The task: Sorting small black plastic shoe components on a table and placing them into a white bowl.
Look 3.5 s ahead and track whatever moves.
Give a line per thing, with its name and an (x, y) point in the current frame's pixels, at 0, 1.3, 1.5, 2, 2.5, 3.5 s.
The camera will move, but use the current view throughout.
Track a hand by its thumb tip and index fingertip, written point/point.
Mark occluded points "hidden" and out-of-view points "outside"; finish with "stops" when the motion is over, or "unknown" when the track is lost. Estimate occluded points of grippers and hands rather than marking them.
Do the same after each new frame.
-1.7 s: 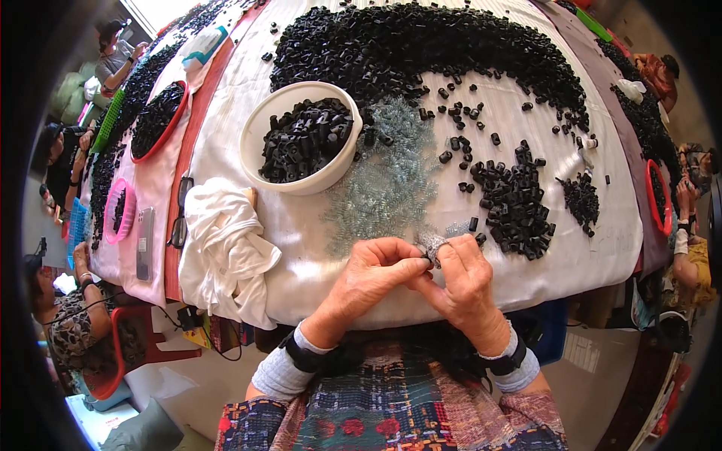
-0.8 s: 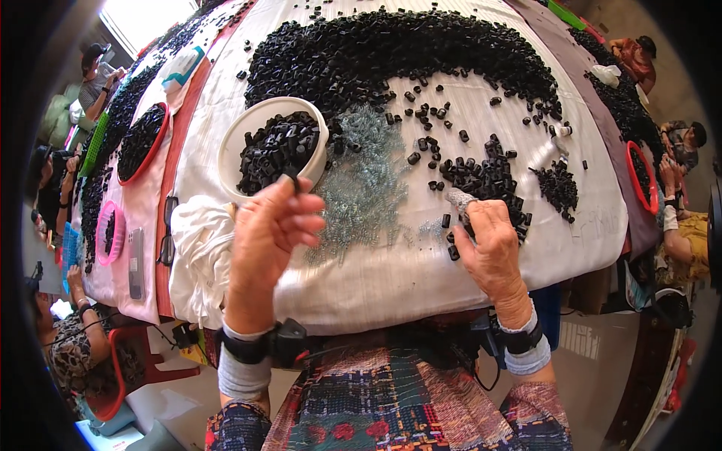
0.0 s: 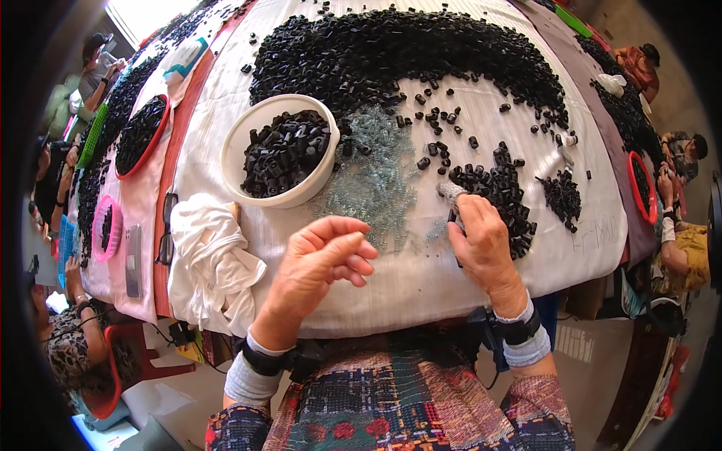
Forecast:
small black plastic cylinder: hidden (387, 282) (387, 281) (389, 261) (406, 256) (413, 263)
left hand: (352, 234)/(364, 228) (382, 283)/(373, 278) (384, 286)/(385, 275) (384, 264)/(389, 258) (399, 262)/(402, 254) (409, 270)/(411, 259)
right hand: (454, 226)/(456, 202) (403, 290)/(397, 262) (411, 285)/(408, 267) (455, 252)/(452, 238) (452, 238)/(458, 220) (422, 264)/(435, 241)

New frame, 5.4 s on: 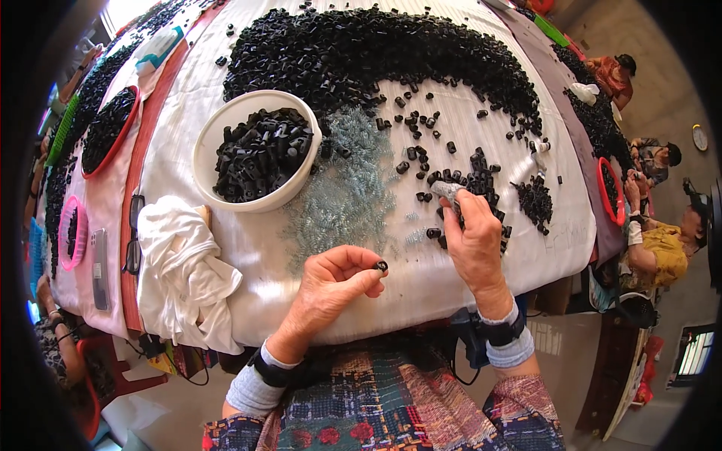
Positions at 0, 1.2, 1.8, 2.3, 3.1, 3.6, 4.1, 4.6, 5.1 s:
small black plastic cylinder: (380, 266) (380, 267) (383, 260) (385, 260) (384, 260) (391, 266) (386, 266) (387, 276) (325, 219)
left hand: (377, 273)/(378, 263) (377, 274)/(379, 264) (380, 268)/(380, 258) (382, 268)/(381, 260) (377, 265)/(378, 261) (383, 265)/(384, 265) (372, 256)/(380, 260) (381, 274)/(381, 276) (317, 225)/(326, 225)
right hand: (451, 205)/(452, 194) (439, 211)/(440, 193) (398, 257)/(406, 237) (395, 262)/(404, 254) (376, 281)/(392, 255) (385, 277)/(399, 263) (385, 270)/(400, 258) (380, 283)/(396, 272) (423, 248)/(431, 232)

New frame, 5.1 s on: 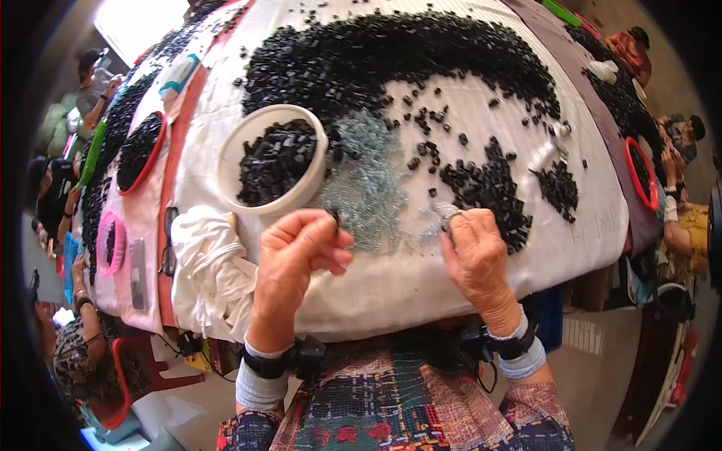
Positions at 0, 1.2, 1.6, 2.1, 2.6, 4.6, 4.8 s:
small black plastic cylinder: hidden (382, 252) (389, 255) (394, 252) (398, 256) (402, 253) (403, 252)
left hand: (327, 223)/(338, 223) (375, 241)/(383, 241) (380, 254)/(386, 247) (386, 258)/(389, 247) (392, 266)/(391, 253) (393, 260)/(393, 252) (393, 259)/(395, 252)
right hand: (440, 243)/(446, 226) (446, 218)/(451, 201) (439, 220)/(433, 199) (432, 231)/(425, 209) (410, 259)/(403, 243) (423, 230)/(427, 209) (407, 244)/(410, 223)

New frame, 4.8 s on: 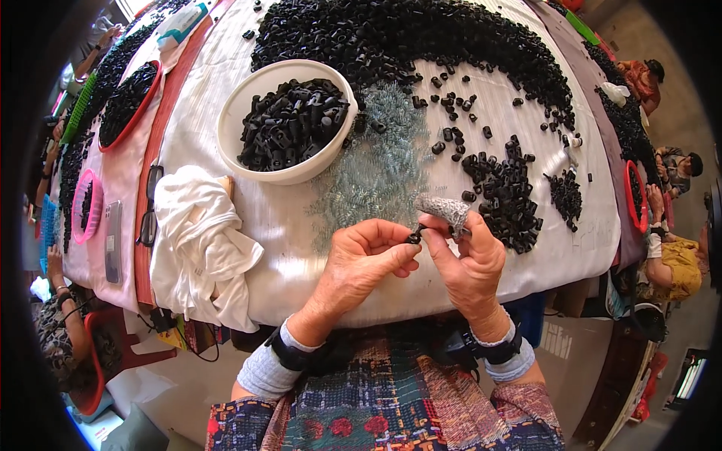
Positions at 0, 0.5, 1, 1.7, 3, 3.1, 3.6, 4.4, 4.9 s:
small black plastic cylinder: (414, 238) (416, 243) (416, 247) (418, 261) (423, 253) stops
left hand: (413, 247)/(411, 239) (416, 251)/(413, 242) (413, 254)/(411, 248) (412, 256)/(413, 253) (419, 255)/(416, 258) (419, 257)/(417, 260) (419, 261)/(414, 262) (418, 258)/(414, 262) (416, 253)/(415, 256)
right hand: (427, 231)/(435, 210) (429, 244)/(435, 230) (424, 262)/(433, 243) (411, 268)/(428, 250) (414, 263)/(435, 254) (417, 264)/(437, 255) (415, 266)/(434, 256) (411, 267)/(431, 259) (411, 260)/(436, 254)

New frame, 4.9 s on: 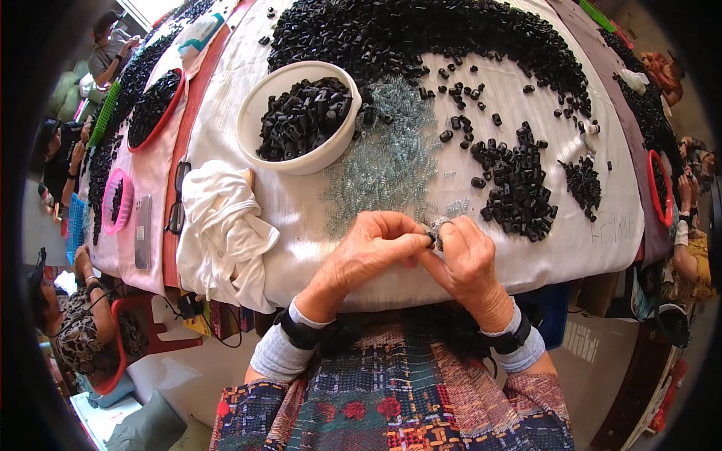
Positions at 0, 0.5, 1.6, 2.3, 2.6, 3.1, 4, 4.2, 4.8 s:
small black plastic cylinder: (432, 240) (433, 247) (366, 170) hidden hidden hidden hidden hidden hidden
left hand: (422, 237)/(424, 241) (424, 240)/(426, 247) (348, 167)/(367, 175) (370, 182)/(384, 180) (424, 237)/(422, 234) (416, 238)/(413, 233) (414, 236)/(420, 230) (415, 237)/(422, 233) (413, 242)/(419, 235)
right hand: (419, 245)/(443, 239) (420, 251)/(442, 235) (490, 206)/(497, 192) (480, 191)/(480, 167) (432, 242)/(423, 209) (481, 198)/(473, 173) (516, 173)/(512, 154) (495, 186)/(486, 166) (498, 168)/(501, 157)

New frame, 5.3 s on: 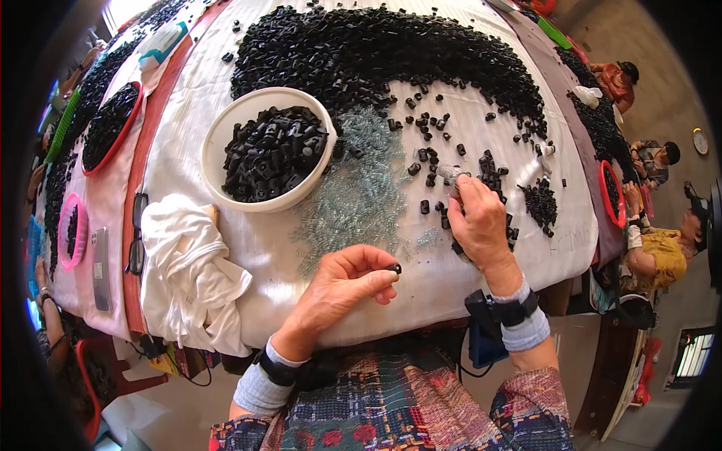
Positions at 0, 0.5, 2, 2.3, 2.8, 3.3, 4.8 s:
right hand: (455, 201)/(455, 183) (421, 272)/(412, 251) (404, 260)/(405, 244) (401, 265)/(403, 251) (403, 280)/(402, 263) (465, 189)/(462, 172) (410, 267)/(413, 255)

